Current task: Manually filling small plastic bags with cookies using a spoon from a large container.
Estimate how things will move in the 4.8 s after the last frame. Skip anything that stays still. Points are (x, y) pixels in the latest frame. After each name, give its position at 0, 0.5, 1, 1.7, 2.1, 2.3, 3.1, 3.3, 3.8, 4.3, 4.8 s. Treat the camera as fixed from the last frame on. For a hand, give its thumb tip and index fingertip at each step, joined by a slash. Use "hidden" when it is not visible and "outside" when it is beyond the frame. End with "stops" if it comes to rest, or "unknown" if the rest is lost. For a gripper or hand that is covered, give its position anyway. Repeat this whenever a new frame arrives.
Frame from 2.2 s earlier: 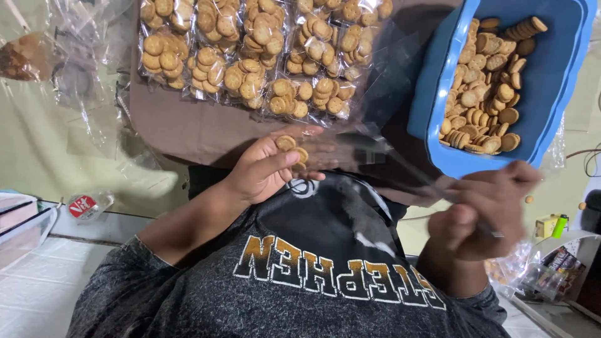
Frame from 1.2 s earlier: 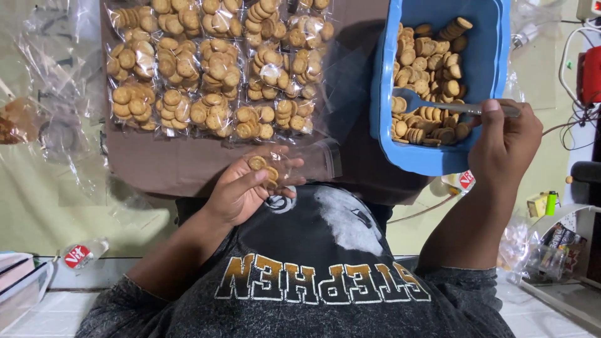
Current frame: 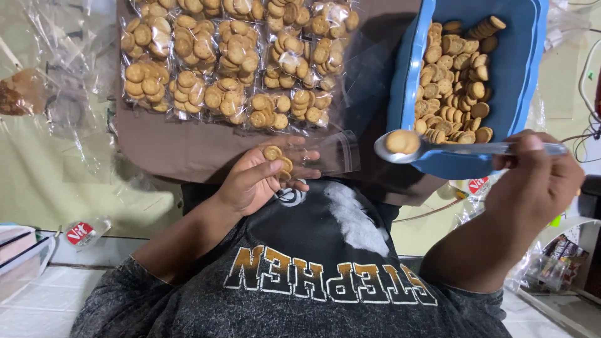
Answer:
metal spoon: (465, 148) (393, 168) (496, 113) (463, 117) (457, 92) (456, 91) (458, 108) (457, 107) (486, 114) (433, 123) (375, 121)
small clear plastic bag of cookies: (300, 158) (298, 160) (286, 144) (322, 157) (317, 151) (317, 152) (312, 152) (310, 150) (310, 130) stops
left hand: (283, 165)/(304, 142) (280, 165)/(302, 141) (267, 148)/(288, 128) (296, 159)/(326, 142) (290, 155)/(318, 134) (290, 157)/(319, 135) (276, 154)/(315, 133) (271, 151)/(313, 130) (260, 142)/(310, 109) (265, 147)/(314, 115) (267, 146)/(315, 114)
right hand: (530, 141)/(512, 144) (448, 183)/(437, 184) (548, 119)/(527, 133) (482, 122)/(482, 128) (484, 104)/(482, 93) (479, 102)/(478, 95) (473, 112)/(478, 108) (479, 112)/(486, 109) (504, 122)/(520, 120) (449, 120)/(468, 123) (396, 112)/(410, 139)

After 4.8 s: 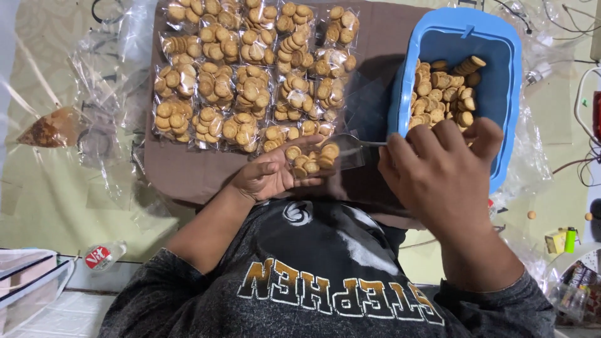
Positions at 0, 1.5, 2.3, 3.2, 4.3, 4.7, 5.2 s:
metal spoon: (374, 145) (453, 122) (446, 151) (372, 161) (357, 162) (350, 166) (385, 169)
small clear plastic bag of cookies: (317, 157) (318, 177) (319, 163) (318, 167) (320, 167) (318, 165) (315, 165)
left hand: (280, 168)/(321, 140) (304, 185)/(319, 172) (299, 182)/(322, 151) (293, 180)/(324, 152) (298, 180)/(323, 154) (303, 178)/(321, 157) (301, 178)/(320, 158)
right hand: (392, 136)/(405, 159) (469, 130)/(483, 121) (462, 158)/(471, 155) (386, 159)/(399, 169) (372, 170)/(372, 167) (359, 177)/(356, 167) (424, 166)/(413, 164)

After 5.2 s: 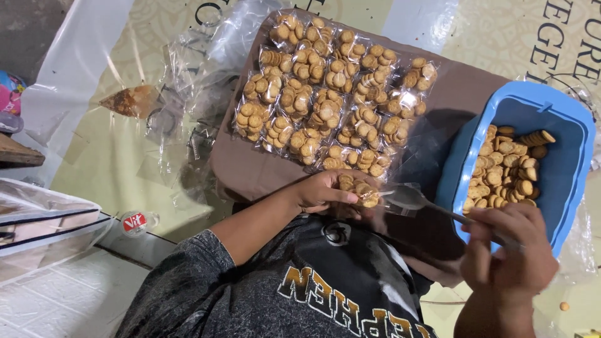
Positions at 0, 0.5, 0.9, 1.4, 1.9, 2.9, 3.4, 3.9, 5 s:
metal spoon: (446, 213) (556, 214) (531, 212) (527, 216) (564, 228) (496, 213) (466, 228) (545, 237) (509, 215)
left hand: (356, 201)/(377, 187) (354, 203)/(377, 188) (352, 205)/(371, 194) (355, 203)/(369, 200) (356, 204)/(375, 195) (358, 202)/(377, 188) (359, 202)/(379, 189) (357, 205)/(377, 192) (355, 191)/(376, 177)
right hand: (487, 221)/(477, 215) (592, 262)/(580, 244) (573, 222)/(560, 229) (565, 221)/(546, 240) outside/(574, 240) (522, 209)/(510, 242) (472, 239)/(462, 239) (585, 264)/(566, 264) (529, 225)/(521, 233)

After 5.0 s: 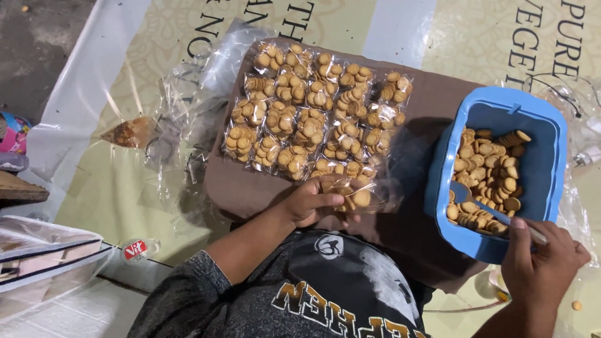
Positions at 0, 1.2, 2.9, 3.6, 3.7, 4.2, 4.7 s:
metal spoon: (493, 212) (524, 205) (516, 202) (477, 186) stops
small clear plastic bag of cookies: (355, 193) (386, 192) (390, 190) (387, 221) (380, 221) (348, 230) (352, 230)
left hand: (343, 200)/(362, 186) (382, 194)/(392, 181) (382, 195)/(394, 185) (381, 233)/(392, 212) (373, 235)/(384, 212) (348, 234)/(350, 225) (354, 241)/(356, 212)
right hand: (517, 221)/(511, 230) (572, 211)/(544, 214) (550, 218)/(549, 229) (405, 244)/(413, 225) (400, 237)/(400, 226) (358, 239)/(363, 233) (372, 240)/(368, 235)

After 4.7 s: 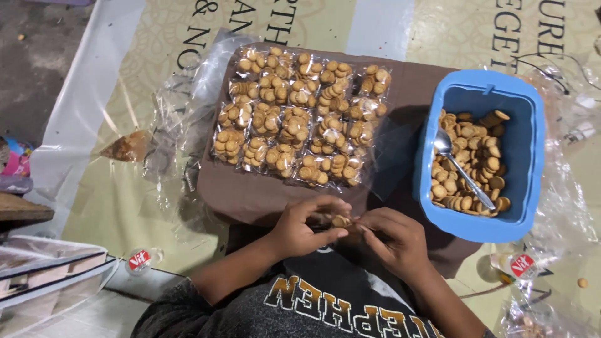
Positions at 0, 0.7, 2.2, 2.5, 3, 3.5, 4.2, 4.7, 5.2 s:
small clear plastic bag of cookies: (342, 223) (352, 223) (351, 237) (351, 236) (341, 216) (348, 214) (331, 188) (268, 92) (272, 91)
left hand: (344, 232)/(344, 205) (348, 220)/(350, 215) (347, 239)/(346, 231) (347, 240)/(347, 227) (341, 209)/(343, 204) (338, 229)/(340, 184) (319, 197)/(313, 175) (265, 92)/(251, 79) (266, 91)/(258, 84)
right hand: (362, 230)/(358, 226) (364, 220)/(351, 211) (363, 223)/(355, 205) (359, 215)/(350, 207) (337, 238)/(343, 202) (353, 232)/(349, 203) (351, 228)/(351, 202) (364, 224)/(358, 212) (366, 224)/(359, 213)

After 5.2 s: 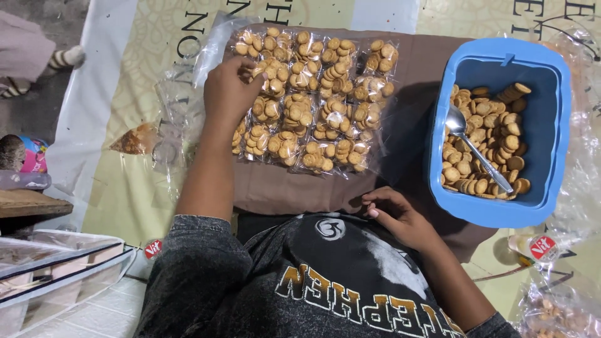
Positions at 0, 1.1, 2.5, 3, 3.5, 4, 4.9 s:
empty small clear plastic bag: hidden hidden (390, 147) (398, 180) (356, 218) (352, 220) (355, 192)
left hand: (264, 76)/(255, 69) (295, 173)/(285, 167) (389, 175)/(381, 181) (374, 186)/(378, 182) (323, 223)/(326, 213) (342, 231)/(343, 214) (342, 209)/(344, 201)
right hand: (372, 211)/(366, 199) (482, 174)/(495, 167) (469, 166)/(492, 164) (472, 161)/(484, 147) (387, 213)/(387, 214) (362, 221)/(362, 215) (360, 213)/(364, 197)

